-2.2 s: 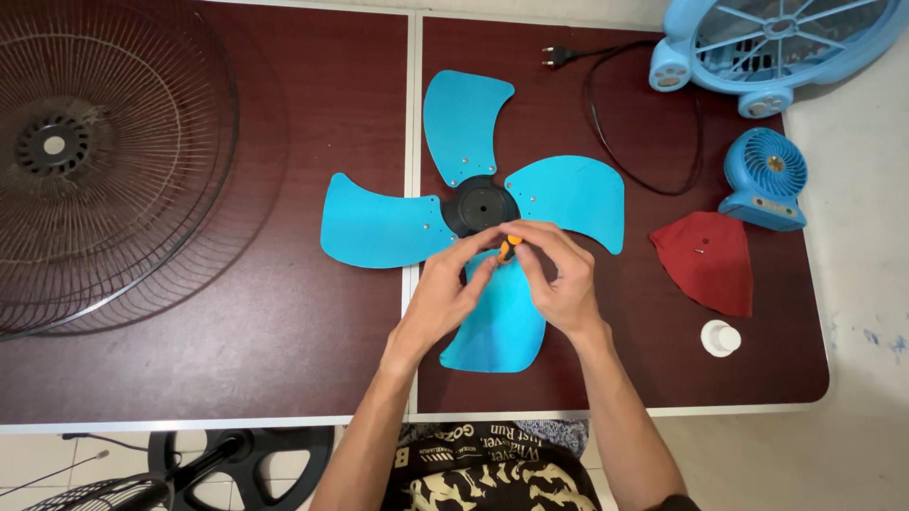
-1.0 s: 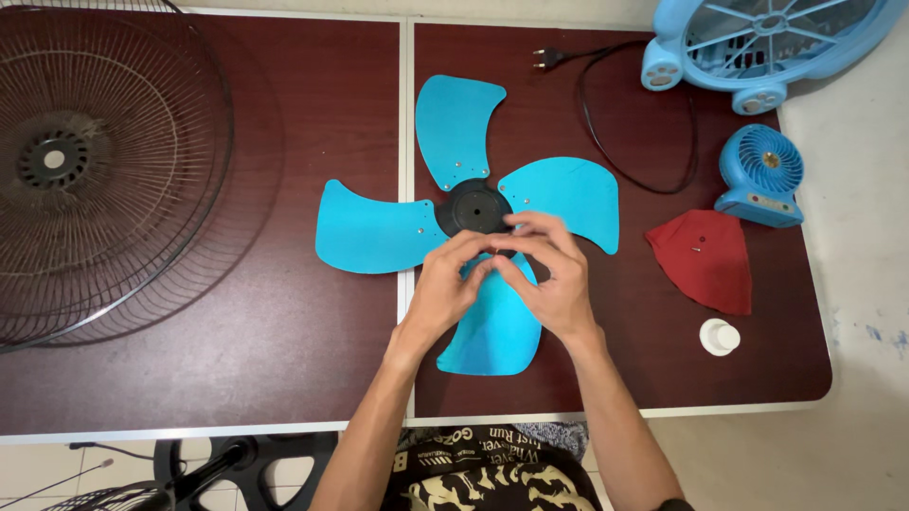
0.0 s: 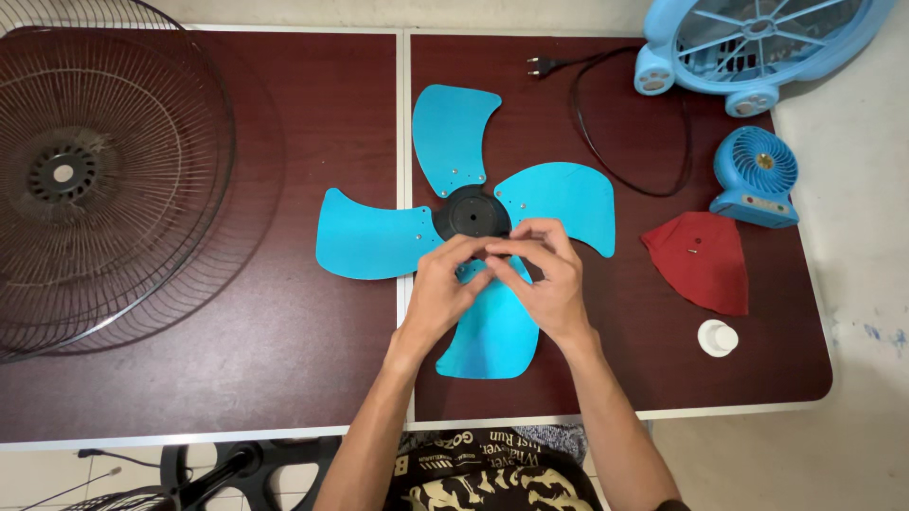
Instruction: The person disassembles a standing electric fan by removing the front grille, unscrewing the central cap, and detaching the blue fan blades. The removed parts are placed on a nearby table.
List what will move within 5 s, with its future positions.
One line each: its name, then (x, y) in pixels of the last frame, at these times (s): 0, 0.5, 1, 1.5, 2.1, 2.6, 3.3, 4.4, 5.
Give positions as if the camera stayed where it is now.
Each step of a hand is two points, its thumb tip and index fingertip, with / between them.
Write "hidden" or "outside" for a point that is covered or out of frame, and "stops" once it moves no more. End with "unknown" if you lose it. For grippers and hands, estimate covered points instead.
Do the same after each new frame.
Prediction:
right hand: (493, 259)/(494, 244) (493, 257)/(492, 242) (492, 260)/(491, 237) (494, 260)/(497, 231) (505, 255)/(494, 240) (512, 252)/(496, 238) (499, 258)/(498, 234) (501, 262)/(496, 241) (493, 266)/(493, 243)

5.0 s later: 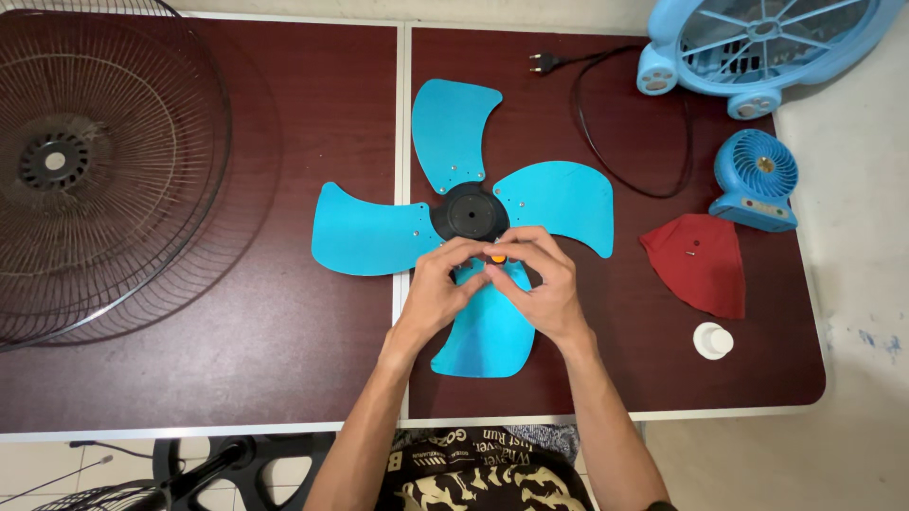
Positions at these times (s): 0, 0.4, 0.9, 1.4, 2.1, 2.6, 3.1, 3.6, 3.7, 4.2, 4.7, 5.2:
orange and black screwdriver: (497, 260) (498, 259) (499, 260) (498, 257) (499, 255) (501, 264) (509, 260) (545, 259) (551, 264) (567, 278) (645, 268) (684, 271)
small silver screw: hidden hidden hidden hidden hidden hidden hidden (488, 261) (492, 259) (530, 255) (608, 249) (627, 254)
left hand: (492, 275)/(493, 248) (492, 274)/(493, 246) (495, 275)/(496, 249) (494, 271)/(497, 242) (494, 270)/(497, 244) (481, 283)/(482, 263) (488, 276)/(488, 268) (487, 264)/(488, 253) (486, 263)/(488, 251) (525, 261)/(528, 248) (605, 252)/(605, 242) (635, 240)/(649, 230)
right hand: (492, 270)/(492, 247) (488, 269)/(491, 247) (492, 266)/(495, 244) (502, 260)/(499, 240) (503, 263)/(499, 239) (499, 269)/(503, 246) (513, 263)/(510, 241) (553, 262)/(574, 247) (560, 270)/(578, 259) (570, 283)/(567, 266) (650, 273)/(652, 258) (690, 278)/(694, 265)

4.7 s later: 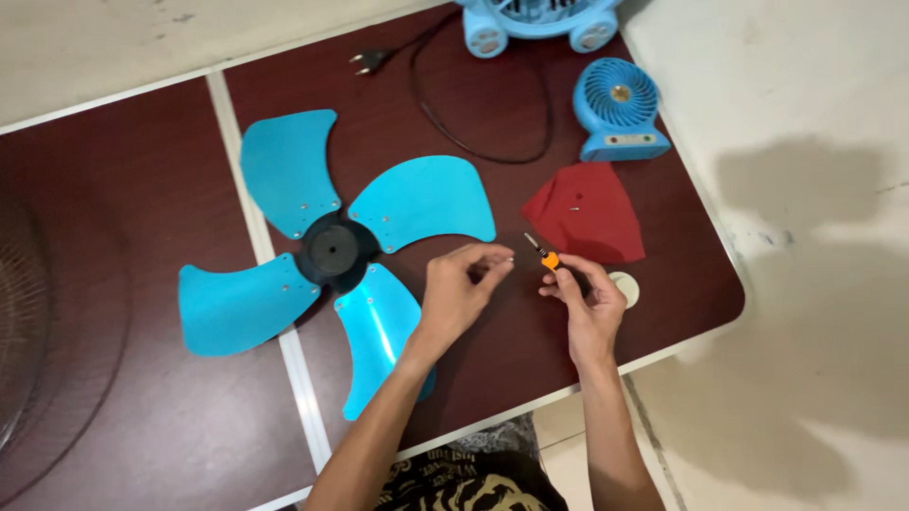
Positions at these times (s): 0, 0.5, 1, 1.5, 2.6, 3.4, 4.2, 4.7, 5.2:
orange and black screwdriver: (555, 267) (593, 261) (589, 258) (509, 285) (437, 315) (420, 301) (376, 317) stops
blue four-blade fan propeller: (334, 250) (334, 250) (334, 250) (334, 250) (343, 278) (335, 280) stops
small silver screw: (511, 258) (532, 259) (552, 260) (570, 261) stops
left hand: (507, 263)/(506, 252) (541, 239)/(553, 226) (542, 245)/(548, 229) (462, 283)/(457, 255) (352, 349)/(353, 326) (377, 334)/(373, 314) (380, 332)/(379, 313) stops
right hand: (561, 271)/(559, 255) (599, 267)/(600, 252) (595, 262)/(595, 248) (514, 291)/(513, 275) (436, 320)/(440, 298) (417, 304)/(423, 276) (371, 332)/(372, 300) (373, 322)/(381, 305) (379, 322)/(381, 313)

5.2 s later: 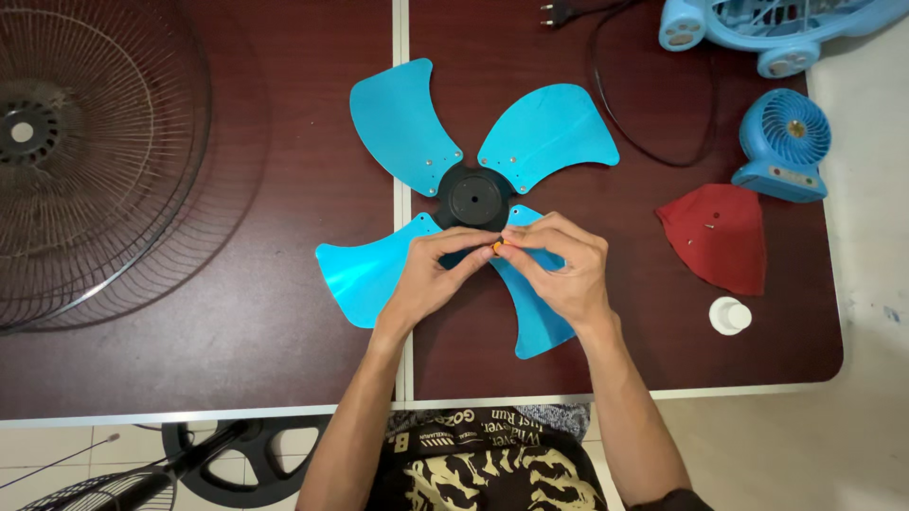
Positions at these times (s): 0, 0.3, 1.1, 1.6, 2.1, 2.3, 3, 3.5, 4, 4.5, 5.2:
right hand: (502, 246)/(509, 237) (497, 243)/(502, 228) (488, 249)/(500, 224) (500, 240)/(488, 224) (508, 243)/(488, 227) (492, 254)/(493, 233) (501, 239)/(492, 223) (512, 239)/(506, 224) (505, 244)/(508, 217) (504, 245)/(505, 223) (522, 239)/(507, 222)

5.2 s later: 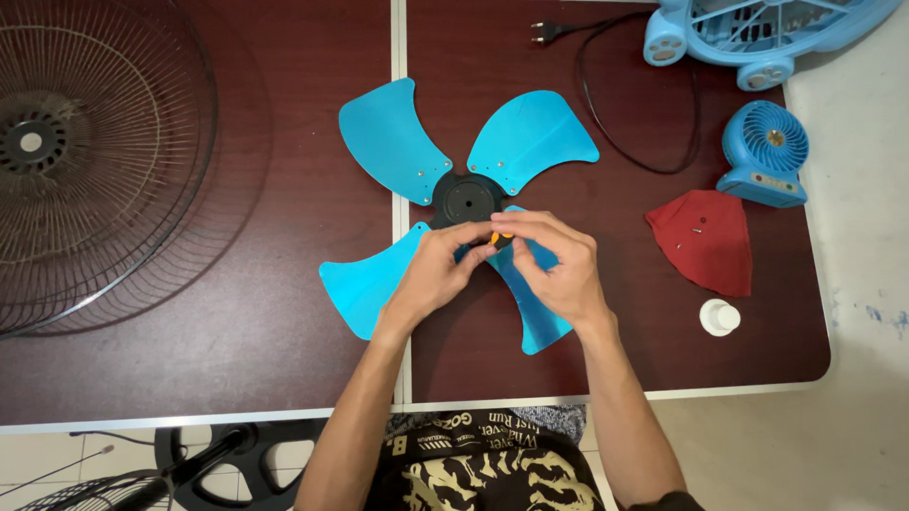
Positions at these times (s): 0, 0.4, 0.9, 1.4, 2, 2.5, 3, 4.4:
right hand: (514, 239)/(499, 223) (501, 248)/(489, 230) (499, 249)/(497, 226) (506, 245)/(497, 227) (505, 245)/(499, 215) (505, 242)/(496, 224) (501, 246)/(497, 225) (497, 248)/(495, 227)

